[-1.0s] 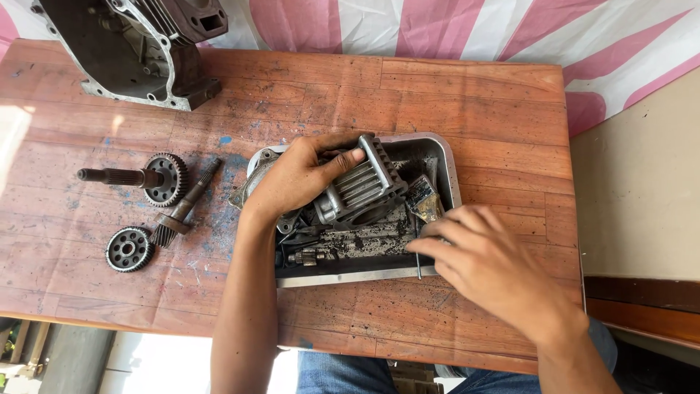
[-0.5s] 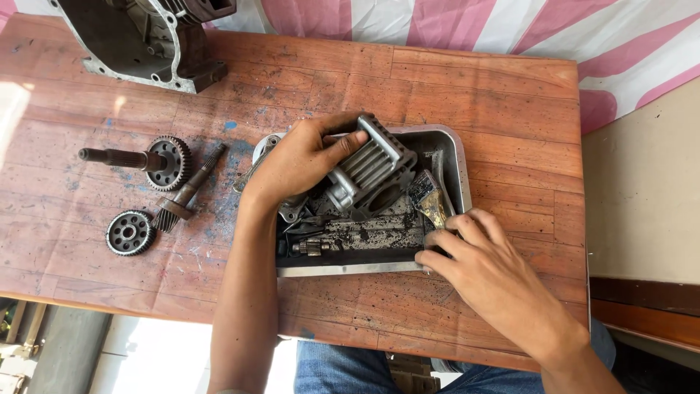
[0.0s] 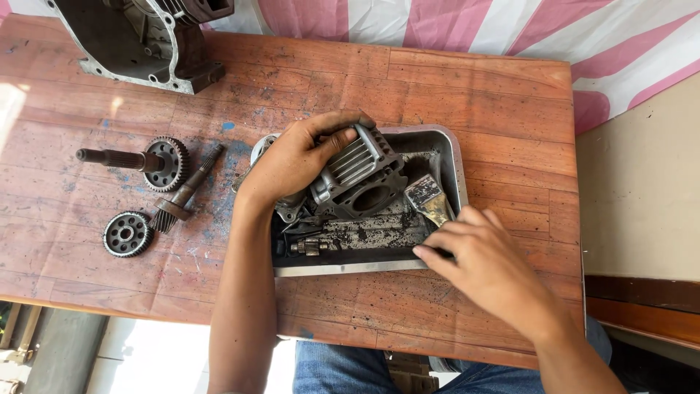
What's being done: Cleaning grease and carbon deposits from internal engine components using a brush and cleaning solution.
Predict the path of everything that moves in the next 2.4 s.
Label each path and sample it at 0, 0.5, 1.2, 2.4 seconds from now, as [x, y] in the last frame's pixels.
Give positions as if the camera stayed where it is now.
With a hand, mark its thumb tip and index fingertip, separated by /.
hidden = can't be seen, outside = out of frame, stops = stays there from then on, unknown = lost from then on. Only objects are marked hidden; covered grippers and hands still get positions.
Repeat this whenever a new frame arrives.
flat paintbrush with metal ferrule: [427, 196] [427, 196] [428, 191] [404, 181]
right hand: [417, 258]/[424, 247] [448, 241]/[434, 221] [438, 228]/[438, 220] [420, 194]/[423, 182]

